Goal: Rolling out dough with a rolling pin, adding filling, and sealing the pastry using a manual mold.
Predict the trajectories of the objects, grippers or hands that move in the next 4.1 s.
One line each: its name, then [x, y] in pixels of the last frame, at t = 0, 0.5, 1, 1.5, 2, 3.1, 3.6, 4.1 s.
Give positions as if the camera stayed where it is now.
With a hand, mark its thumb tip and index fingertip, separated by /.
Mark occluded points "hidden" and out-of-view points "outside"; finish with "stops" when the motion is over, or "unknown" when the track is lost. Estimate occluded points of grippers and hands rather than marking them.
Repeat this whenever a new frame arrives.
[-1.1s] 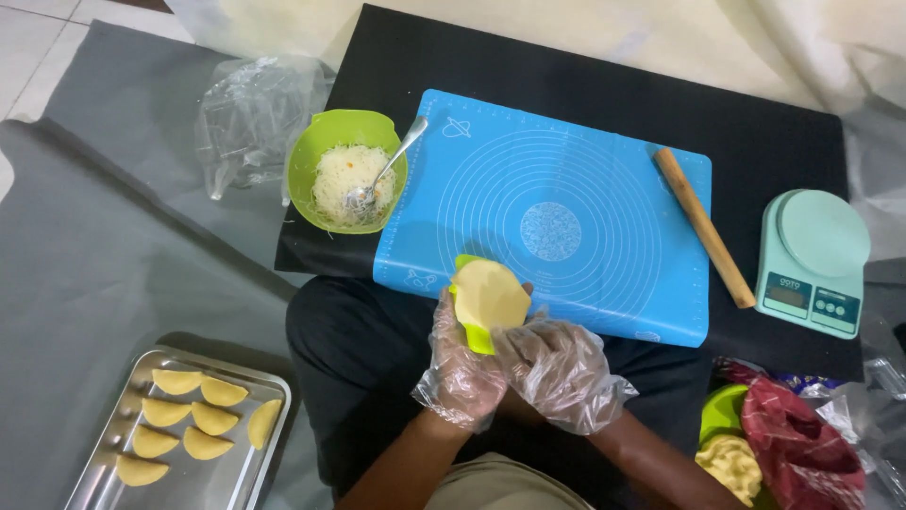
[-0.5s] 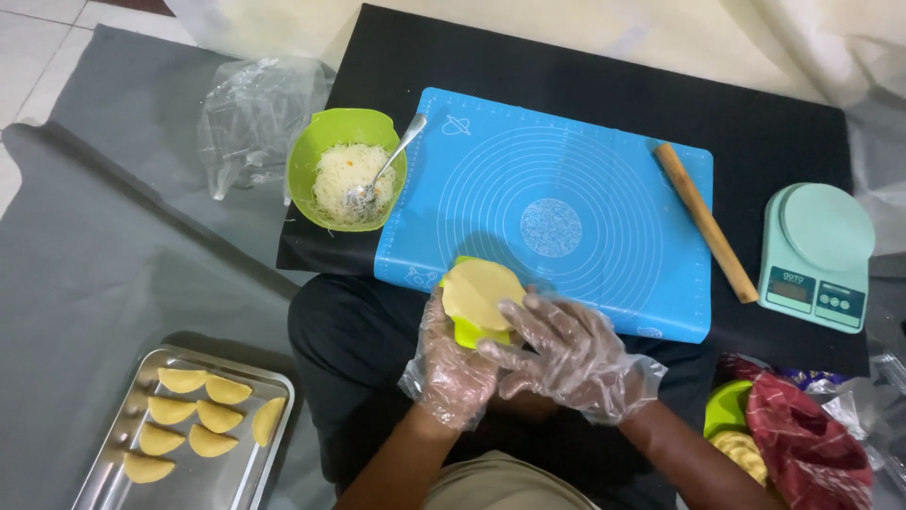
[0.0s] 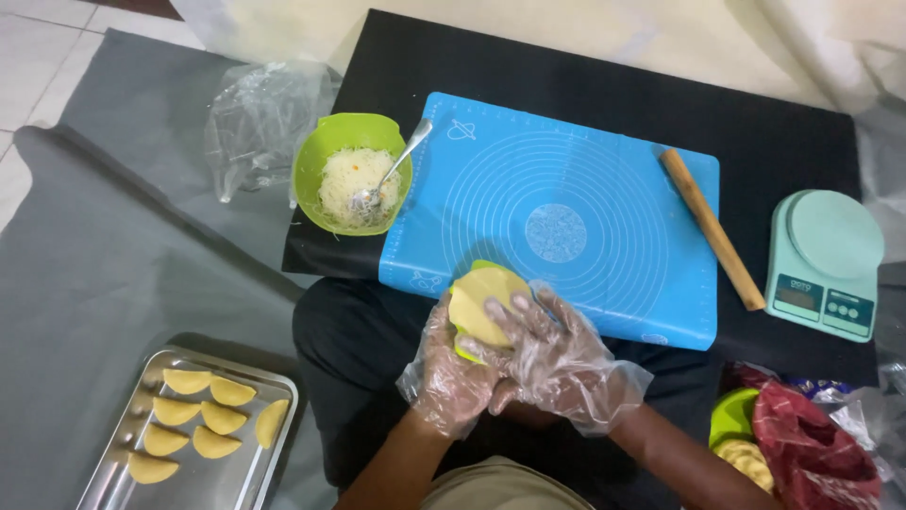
green plastic pastry mold: [483, 310] [400, 330] [335, 302] [343, 280] [349, 283] [343, 279] stops
round yellow dough sheet: [487, 303] [404, 326] [338, 301] [345, 280] [350, 281] [344, 277] stops
metal spoon: [389, 173] [389, 173] [381, 167] [379, 174] [389, 184] [387, 192] [398, 188] [406, 194]
left hand: [450, 292]/[504, 281] [356, 315]/[414, 287] [283, 289]/[351, 266] [295, 268]/[352, 249] [302, 268]/[353, 250] [295, 264]/[354, 242] stops
right hand: [490, 413]/[464, 346] [465, 201]/[470, 157] [408, 128]/[406, 135] [389, 165]/[384, 155] [404, 171]/[400, 173] [402, 187]/[397, 184] [415, 162]/[408, 181] [415, 173]/[407, 189]

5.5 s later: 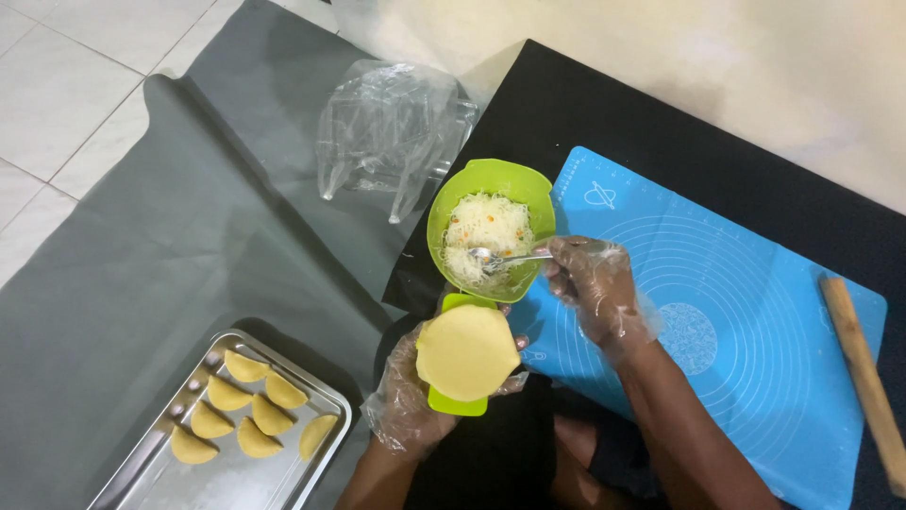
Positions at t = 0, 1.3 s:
green plastic pastry mold: [464, 354] [448, 380]
round yellow dough sheet: [467, 351] [451, 377]
left hand: [419, 321]/[486, 311] [406, 346]/[457, 320]
right hand: [552, 240]/[540, 260] [610, 244]/[580, 252]

